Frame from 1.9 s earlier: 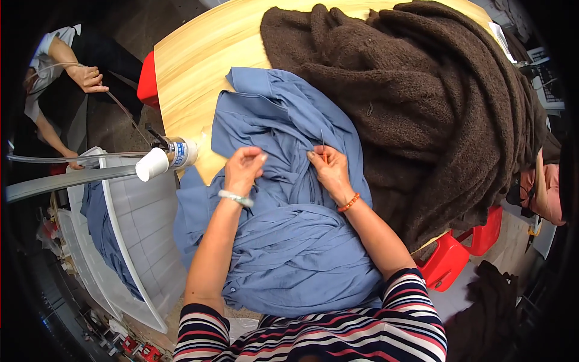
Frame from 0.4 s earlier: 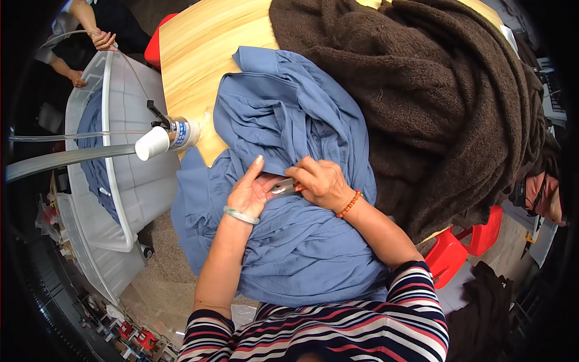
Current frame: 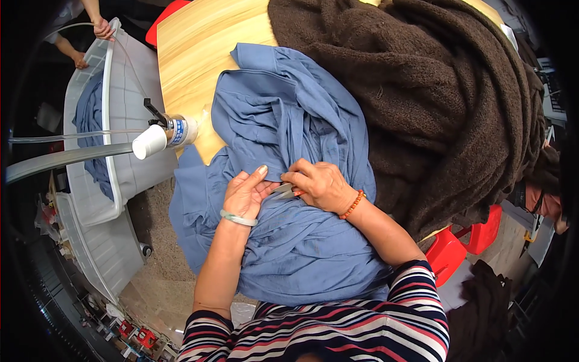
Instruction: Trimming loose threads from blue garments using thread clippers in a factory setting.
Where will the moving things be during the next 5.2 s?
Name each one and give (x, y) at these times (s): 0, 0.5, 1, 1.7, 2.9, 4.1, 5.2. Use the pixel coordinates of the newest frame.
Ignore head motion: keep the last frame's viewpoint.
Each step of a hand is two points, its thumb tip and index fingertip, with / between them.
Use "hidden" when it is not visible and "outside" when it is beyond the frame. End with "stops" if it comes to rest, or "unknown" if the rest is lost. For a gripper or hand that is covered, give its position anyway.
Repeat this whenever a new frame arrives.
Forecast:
orange-handled thread clippers: (286, 190) (285, 177) (286, 176) (287, 170) (277, 151) (247, 139) (220, 207)
bundle of blue garments: (279, 184) (279, 185) (279, 185) (278, 184) (278, 178) (275, 176) (279, 200)
left hand: (262, 170)/(259, 170) (255, 171)/(255, 170) (258, 170)/(260, 167) (254, 157)/(255, 152) (249, 156)/(258, 149) (237, 144)/(245, 144) (188, 245)/(181, 232)
right hand: (295, 189)/(287, 177) (288, 188)/(298, 177) (288, 184)/(301, 179) (289, 181)/(302, 178) (274, 163)/(288, 160) (249, 149)/(266, 144) (226, 219)/(223, 211)

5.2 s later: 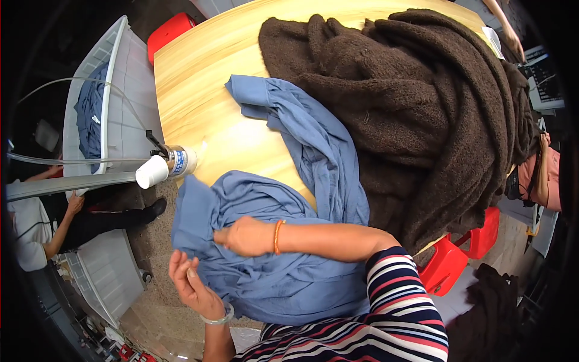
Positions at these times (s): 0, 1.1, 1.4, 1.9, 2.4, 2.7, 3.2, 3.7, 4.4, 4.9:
orange-handled thread clippers: (220, 234) (333, 150) (363, 169) (313, 207) (351, 282) (356, 279) (355, 273) (333, 318) (363, 278) (362, 257)
bundle of blue garments: (276, 226) (285, 215) (286, 216) (267, 261) (261, 269) (270, 262) (268, 265) (273, 280) (298, 284) (304, 283)
left hand: (191, 272)/(183, 259) (266, 97)/(260, 100) (204, 149)/(209, 130) (178, 258)/(194, 220) (199, 322)/(204, 320) (224, 309)/(218, 301) (241, 281)/(232, 269) (316, 297)/(313, 294) (310, 288)/(309, 280) (320, 285)/(324, 281)
right hand: (226, 246)/(223, 239) (320, 150)/(325, 142) (349, 185)/(343, 168) (296, 222)/(299, 204) (357, 282)/(354, 278) (363, 277)/(360, 275) (361, 274)/(358, 269) (307, 325)/(317, 291) (350, 287)/(343, 280) (353, 268)/(362, 253)

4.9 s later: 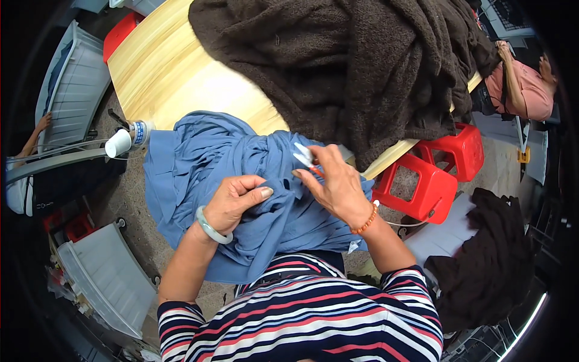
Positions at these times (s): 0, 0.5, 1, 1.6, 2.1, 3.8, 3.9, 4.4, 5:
orange-handled thread clippers: (308, 161) (279, 188) (281, 187) (311, 167) (289, 157) (285, 146) (284, 147) (249, 167) (309, 149)
bundle of blue garments: (252, 195) (249, 193) (252, 194) (248, 190) (243, 188) (225, 198) (227, 196) (238, 191) (234, 194)
left hand: (267, 194)/(273, 191) (260, 189)/(266, 183) (263, 187)/(268, 182) (252, 183)/(252, 179) (248, 173)/(252, 170) (238, 162)/(244, 165) (237, 162)/(244, 166) (229, 162)/(242, 165) (249, 239)/(223, 199)
right hand: (302, 174)/(308, 157) (282, 200)/(293, 192) (284, 198)/(292, 188) (293, 173)/(313, 177) (284, 165)/(293, 145) (277, 151)/(283, 135) (276, 156)/(281, 138) (253, 177)/(262, 167) (286, 162)/(297, 144)

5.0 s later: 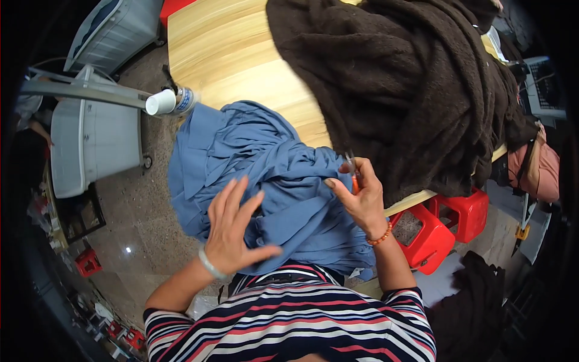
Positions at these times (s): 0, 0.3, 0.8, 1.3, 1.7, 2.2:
orange-handled thread clippers: (353, 176) (317, 190) (323, 145) (297, 125) hidden hidden
bundle of blue garments: (270, 195) (262, 193) (263, 190) (266, 181) (266, 169) (270, 153)
left hand: (272, 241)/(261, 196) (231, 240)/(232, 225) (161, 159)/(147, 152) (212, 208)/(213, 210) (256, 160)/(233, 153) (250, 103)/(235, 91)
right hand: (328, 180)/(343, 168) (306, 200)/(312, 188) (302, 144)/(304, 125) (280, 134)/(296, 115) (311, 120)/(307, 112) (315, 105)/(308, 108)

